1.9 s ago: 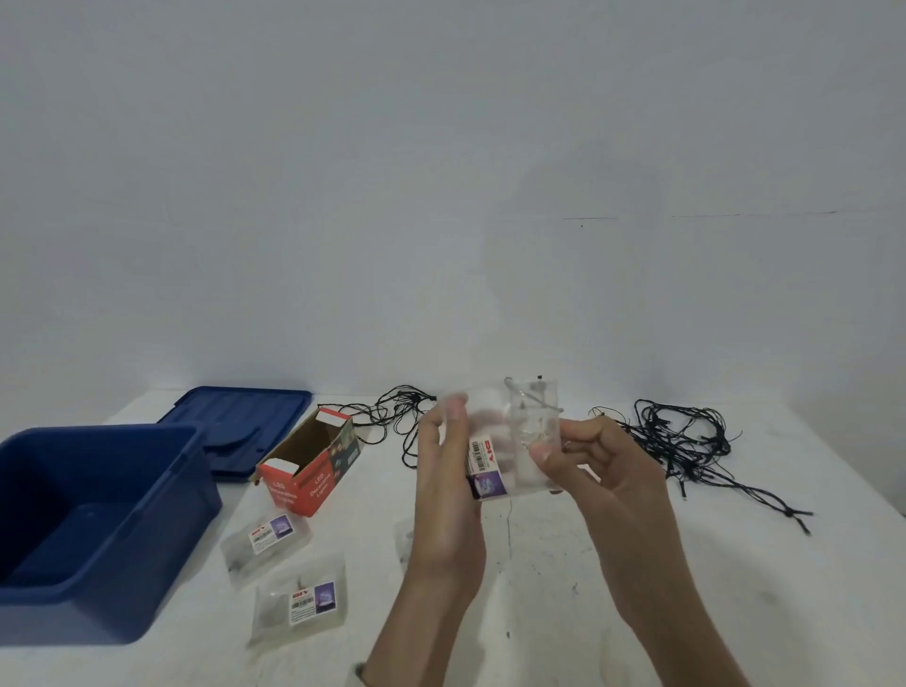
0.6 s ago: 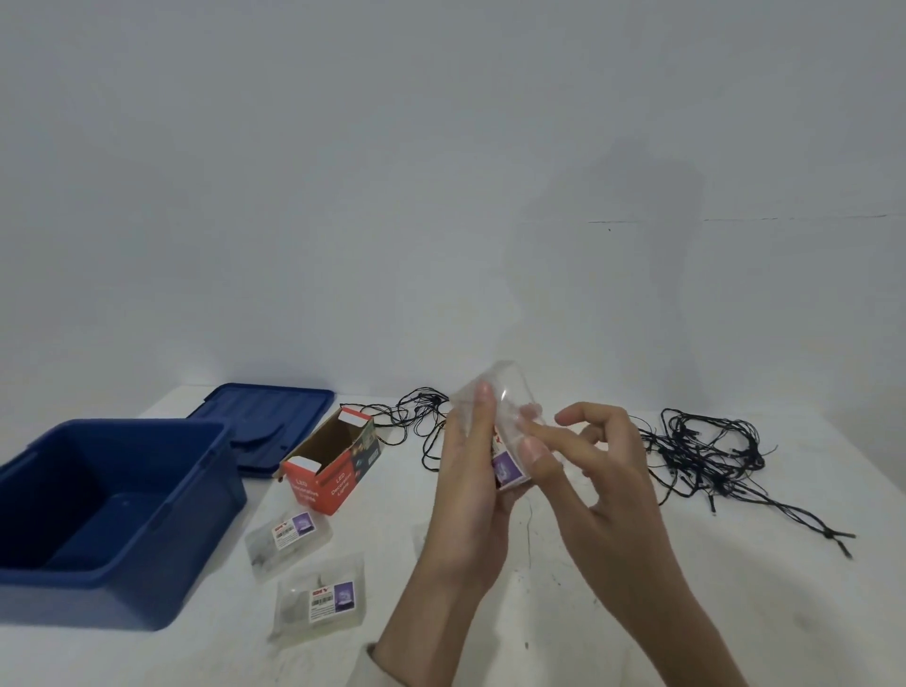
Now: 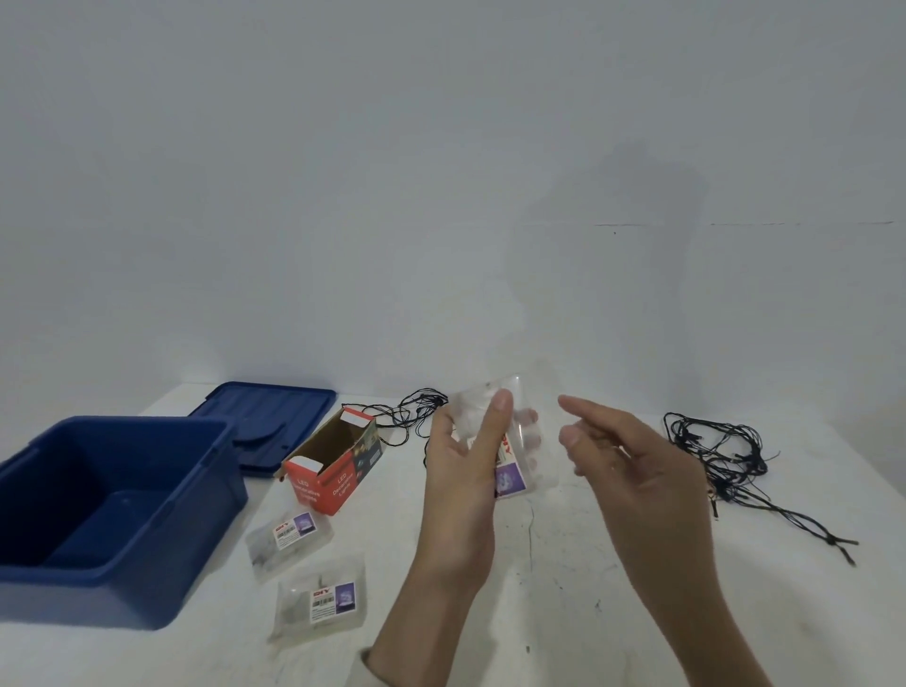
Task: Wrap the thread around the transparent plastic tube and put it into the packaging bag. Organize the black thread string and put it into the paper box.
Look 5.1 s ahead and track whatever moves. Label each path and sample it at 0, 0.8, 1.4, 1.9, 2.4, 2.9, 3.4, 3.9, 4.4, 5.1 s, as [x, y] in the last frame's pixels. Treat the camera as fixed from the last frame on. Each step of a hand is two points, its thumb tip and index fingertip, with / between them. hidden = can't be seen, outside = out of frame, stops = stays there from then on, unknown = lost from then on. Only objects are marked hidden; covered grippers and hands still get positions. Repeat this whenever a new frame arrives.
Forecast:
clear plastic case with purple label: [498, 436] [500, 434] [492, 428] [492, 438] [444, 453] [397, 477] [397, 466] [402, 483] stops
thin black string: [411, 414] [411, 414] [411, 414] [411, 414] [411, 414] [411, 414] [423, 420] [451, 324] [566, 313] [580, 382]
left hand: [515, 398]/[510, 380] [501, 390]/[501, 373] [485, 385]/[487, 377] [515, 466]/[500, 384] [463, 472]/[457, 409] [416, 478]/[401, 439] [419, 448]/[407, 418] [476, 289]/[469, 269] [533, 192]/[545, 207] [580, 182]/[592, 207]
right hand: [562, 425]/[559, 396] [556, 444]/[532, 404] [500, 477]/[528, 367] [491, 471]/[511, 369] [444, 481]/[451, 390] [458, 459]/[454, 435] [460, 423]/[445, 418] [473, 238]/[468, 234] [667, 152]/[642, 117] [659, 205]/[648, 215]

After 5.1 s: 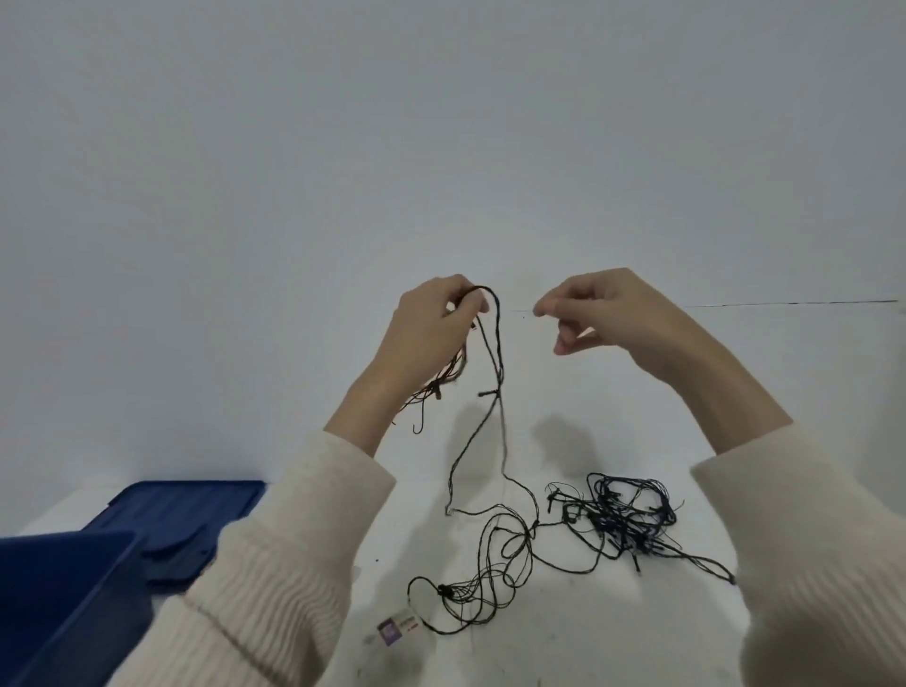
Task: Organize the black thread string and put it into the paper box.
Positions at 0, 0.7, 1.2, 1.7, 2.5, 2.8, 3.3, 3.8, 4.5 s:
thin black string: [488, 460] [509, 477] [514, 496] [506, 479] [509, 381] [481, 398] [520, 299] [570, 310] [559, 336]
left hand: [479, 290]/[490, 309] [523, 357]/[513, 388] [457, 427]/[475, 418] [508, 333]/[518, 345] [381, 303]/[413, 298] [503, 235]/[453, 191] [475, 255]/[486, 277] [558, 250]/[570, 266] [394, 336]/[401, 349]
right hand: [540, 309]/[534, 316] [546, 287]/[550, 308] [578, 291]/[560, 297] [507, 341]/[504, 358] [559, 307]/[548, 337] [468, 187]/[471, 224] [571, 157]/[553, 174] [552, 73]/[520, 120] [620, 170]/[638, 192]

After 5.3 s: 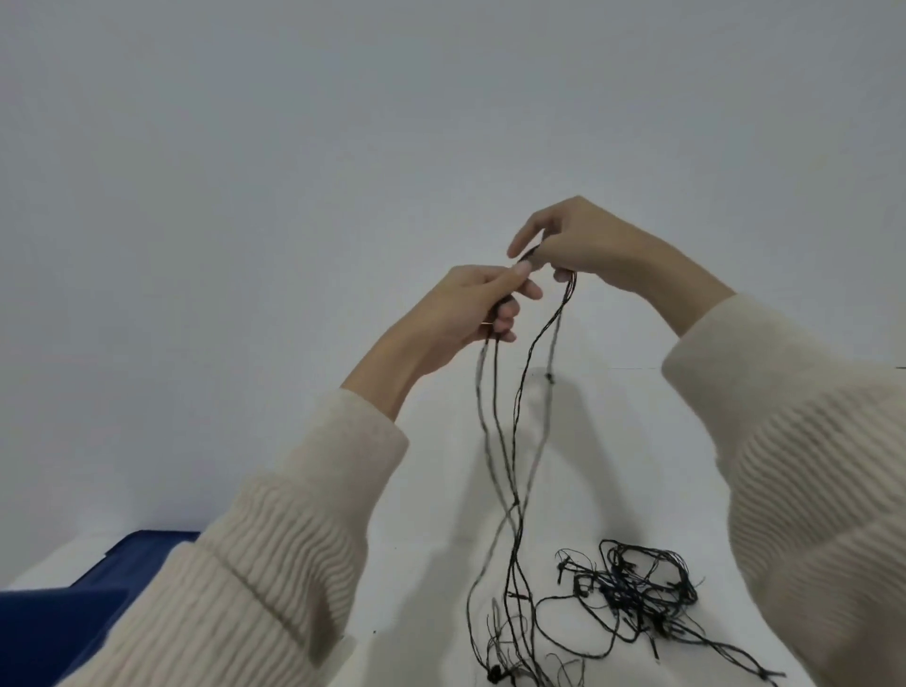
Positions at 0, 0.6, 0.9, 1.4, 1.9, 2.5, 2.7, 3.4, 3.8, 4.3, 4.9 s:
thin black string: [512, 453] [505, 407] [424, 389] [442, 449] [480, 445] [395, 512] [375, 493] [294, 493] [281, 480] [233, 490] [410, 564]
small red cardboard box: [286, 623] [286, 623] [286, 623] [286, 623] [286, 623] [286, 623] [286, 623] [286, 623] [286, 623] [230, 595] [381, 571]
left hand: [530, 261]/[539, 296] [540, 303]/[540, 332] [476, 328]/[464, 349] [489, 315]/[484, 336] [419, 309]/[420, 326] [420, 420]/[392, 386] [399, 435]/[394, 419] [320, 505]/[301, 521] [273, 442]/[302, 447] [233, 445]/[233, 462] [403, 569]/[424, 573]
right hand: [530, 261]/[512, 259] [587, 139]/[589, 154] [683, 263]/[691, 269] [537, 442]/[526, 391] [455, 427]/[454, 464] [398, 438]/[391, 446] [354, 434]/[358, 446] [328, 473]/[328, 469] [284, 477]/[274, 483] [288, 594]/[277, 589] [417, 570]/[410, 573]

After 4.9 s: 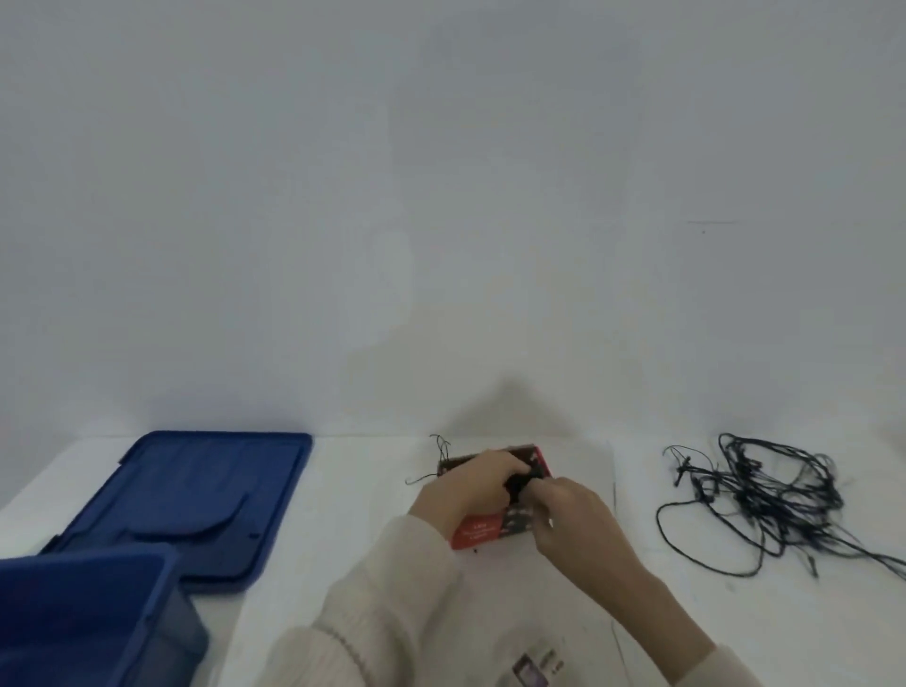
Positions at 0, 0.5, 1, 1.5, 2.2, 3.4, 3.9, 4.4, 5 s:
thin black string: [518, 484] [492, 497] [492, 478] [533, 489] [506, 487] stops
knotted black string with stubs: [764, 500] [764, 500] [764, 500] [764, 500] [789, 507] outside outside outside outside
left hand: [505, 486]/[529, 488] [502, 487]/[513, 484] [482, 485]/[497, 456] [523, 491]/[511, 489] [698, 470]/[696, 476] outside outside outside outside
right hand: [534, 496]/[521, 495] [516, 487]/[522, 489] [496, 490]/[502, 495] [560, 482]/[519, 477] [770, 519]/[763, 491] outside outside outside outside

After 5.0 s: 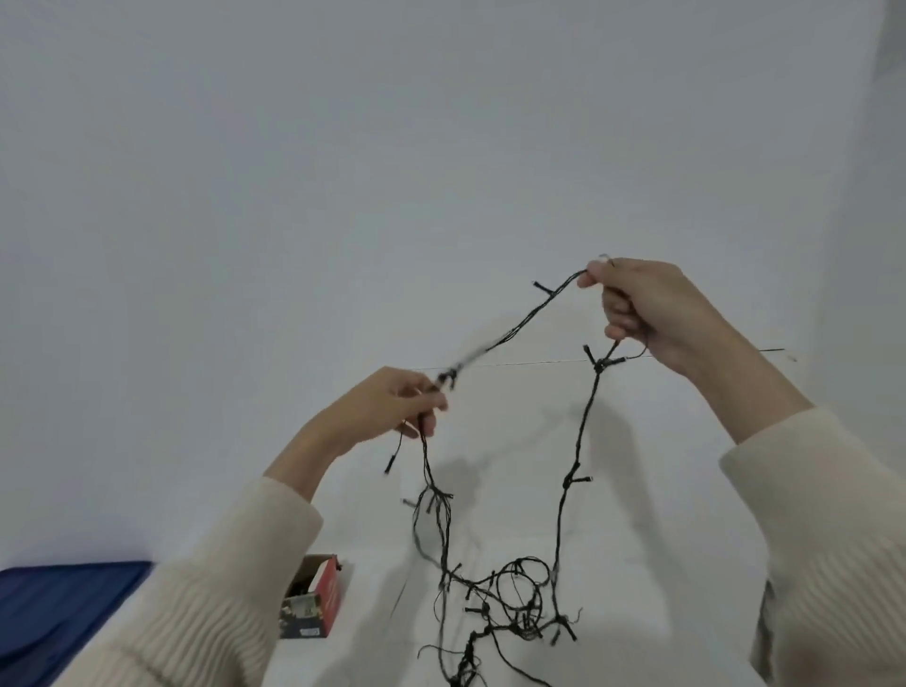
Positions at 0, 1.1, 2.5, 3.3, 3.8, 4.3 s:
knotted black string with stubs: [503, 510] [482, 514] [502, 522] [503, 528] [489, 528] [517, 536]
left hand: [446, 392]/[448, 409] [504, 308]/[504, 332] [441, 356]/[448, 346] [365, 363]/[373, 342] [479, 306]/[478, 310] [432, 355]/[426, 392]
right hand: [586, 268]/[578, 290] [496, 338]/[540, 357] [520, 333]/[520, 353] [621, 304]/[611, 314] [480, 338]/[488, 312] [570, 322]/[574, 324]

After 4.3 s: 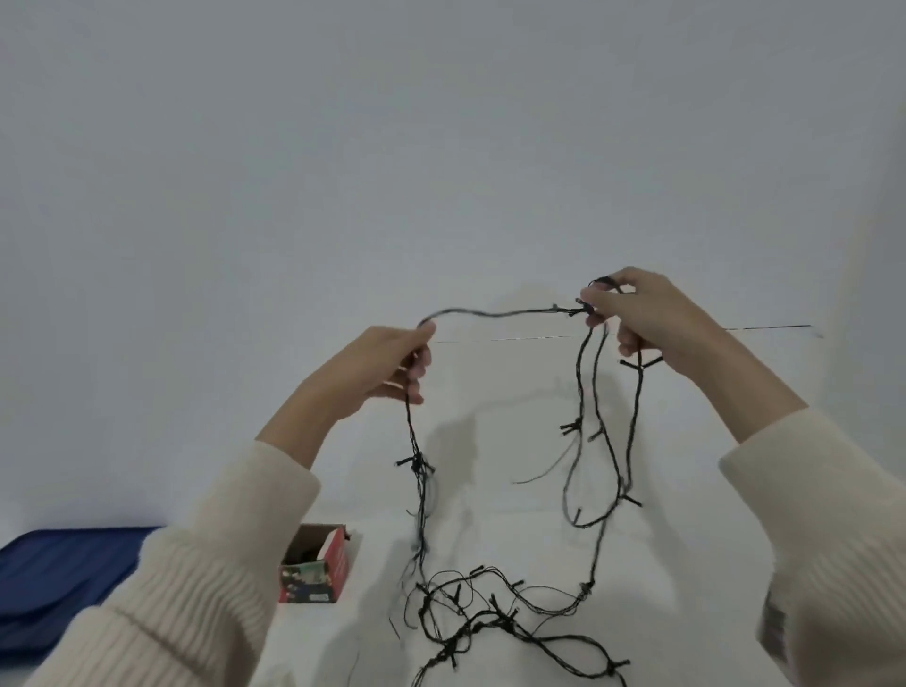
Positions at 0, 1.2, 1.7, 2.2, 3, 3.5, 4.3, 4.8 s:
knotted black string with stubs: [524, 510] [520, 518] [514, 538] [532, 574] [535, 624] [524, 612] [523, 601] [522, 570]
left hand: [439, 326]/[432, 363] [443, 423]/[446, 444] [482, 319]/[480, 323] [476, 351]/[473, 373] [440, 631]/[419, 595] [450, 511]/[450, 532] [483, 434]/[487, 479] [512, 365]/[500, 389]
right hand: [584, 293]/[588, 294] [642, 232]/[633, 245] [531, 283]/[534, 308] [511, 363]/[516, 334] [563, 511]/[554, 530] [521, 479]/[509, 503] [483, 490]/[493, 527] [489, 510]/[502, 470]

